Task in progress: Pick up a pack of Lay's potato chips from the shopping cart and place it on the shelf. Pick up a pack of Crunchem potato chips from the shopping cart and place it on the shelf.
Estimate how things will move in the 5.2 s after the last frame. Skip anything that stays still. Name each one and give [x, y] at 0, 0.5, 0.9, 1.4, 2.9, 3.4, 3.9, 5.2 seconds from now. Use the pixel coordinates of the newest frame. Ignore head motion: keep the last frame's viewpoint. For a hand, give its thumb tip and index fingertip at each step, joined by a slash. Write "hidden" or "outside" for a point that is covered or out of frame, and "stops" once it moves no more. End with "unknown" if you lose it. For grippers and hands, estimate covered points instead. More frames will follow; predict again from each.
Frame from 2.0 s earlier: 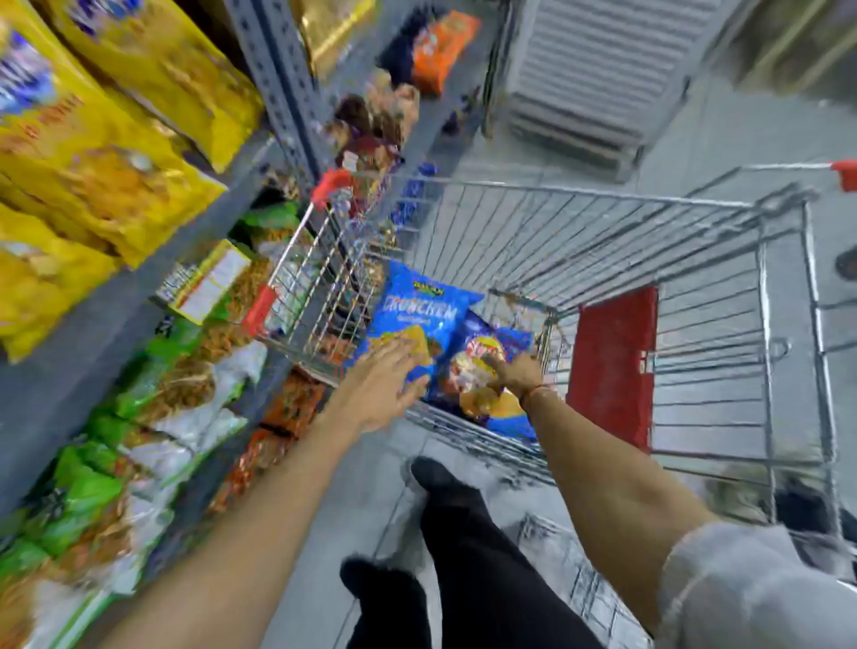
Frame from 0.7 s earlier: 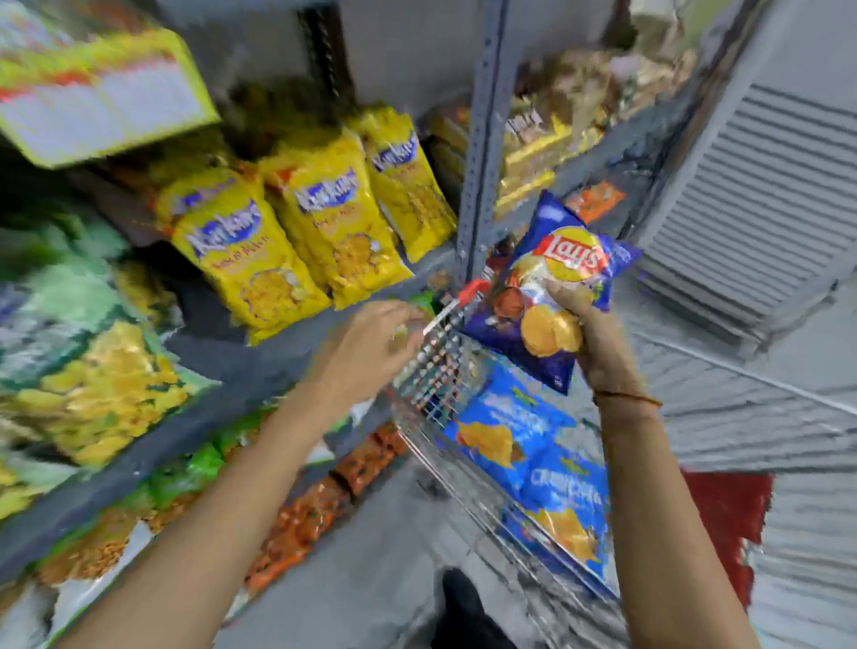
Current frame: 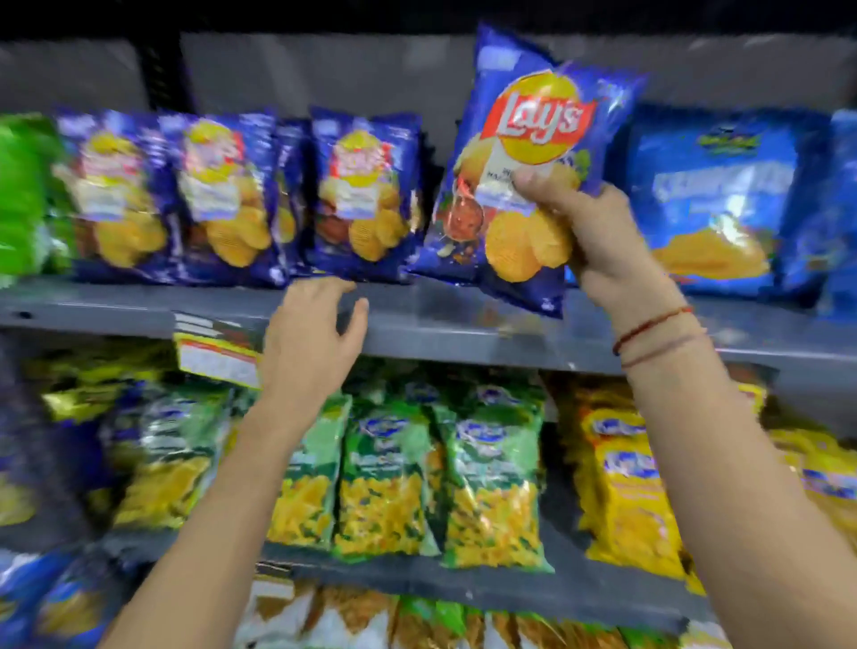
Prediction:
dark blue Lay's chips pack: [522, 174] [372, 215] stops
blue Balaji Crunchem chips pack: outside outside outside outside outside outside outside [832, 211]
left hand: [361, 305]/[348, 292] [343, 320]/[338, 310] [360, 337]/[359, 324] [722, 583]/[717, 577] outside outside outside [823, 256]/[777, 205]
right hand: [511, 185]/[516, 172] [365, 227]/[382, 215] [416, 226]/[450, 217] outside outside outside outside outside

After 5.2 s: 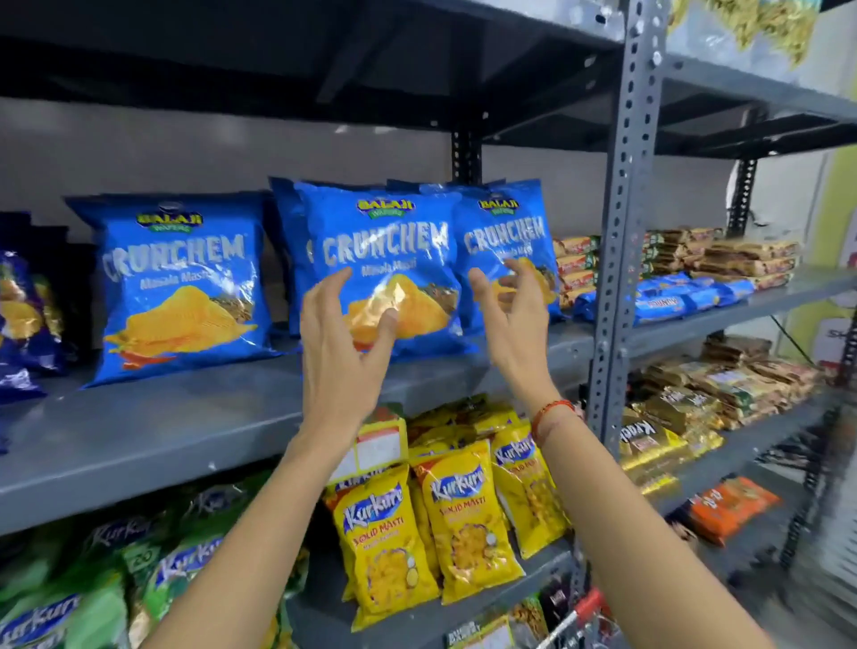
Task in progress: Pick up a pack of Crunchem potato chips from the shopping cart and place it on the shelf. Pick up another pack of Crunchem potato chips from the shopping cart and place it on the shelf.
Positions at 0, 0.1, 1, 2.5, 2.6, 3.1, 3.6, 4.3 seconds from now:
blue Balaji Crunchem chips pack: hidden hidden outside outside outside [509, 345] [187, 250] [176, 303]
left hand: [390, 308]/[352, 270] [439, 362]/[414, 325] outside outside outside [497, 465]/[408, 322] [202, 331]/[75, 225] [195, 370]/[103, 271]
right hand: [473, 271]/[498, 261] [531, 313]/[546, 301] outside outside outside [571, 361]/[612, 311] [231, 238]/[259, 200] [221, 284]/[251, 252]

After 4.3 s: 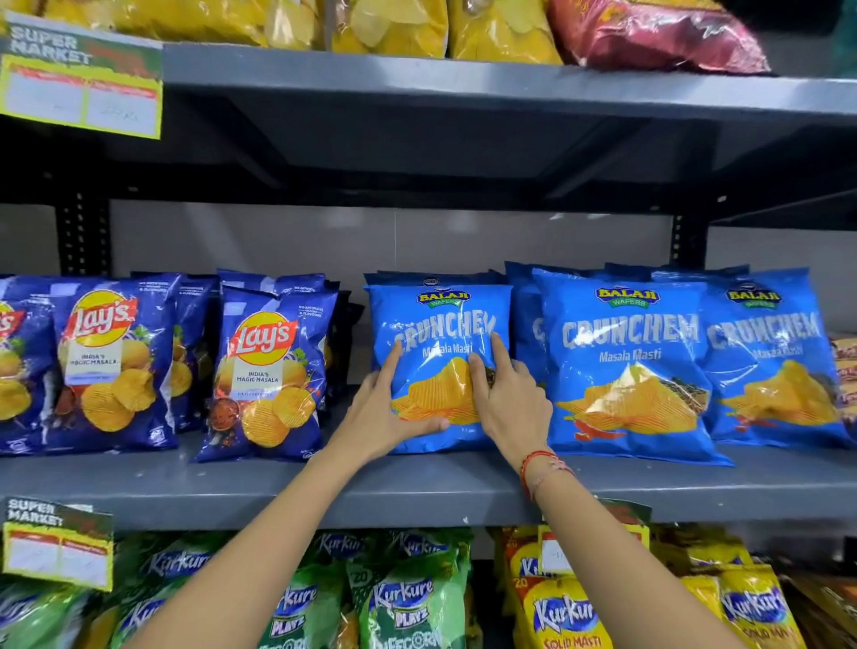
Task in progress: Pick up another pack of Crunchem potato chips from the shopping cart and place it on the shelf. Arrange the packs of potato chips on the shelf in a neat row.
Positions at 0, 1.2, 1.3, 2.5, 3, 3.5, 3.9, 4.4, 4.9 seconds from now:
dark blue Lay's chips pack: [265, 372] [255, 362] [251, 362] [242, 362] stops
blue Balaji Crunchem chips pack: [439, 364] [446, 364] [446, 364] [440, 365] [434, 340] [438, 349] [439, 354] [454, 352] [454, 352]
left hand: [452, 424]/[399, 334] [219, 447]/[206, 403] [217, 446]/[201, 402] [428, 345]/[421, 363] [406, 333]/[406, 338] [410, 353]/[401, 339] [410, 355]/[398, 342] [455, 310]/[431, 282] [603, 346]/[558, 363]
right hand: [476, 353]/[497, 327] [267, 433]/[299, 383] [263, 430]/[293, 386] [458, 326]/[479, 362] [461, 304]/[456, 316] [472, 324]/[484, 331] [479, 332]/[494, 344] [641, 326]/[673, 315] [680, 325]/[650, 346]

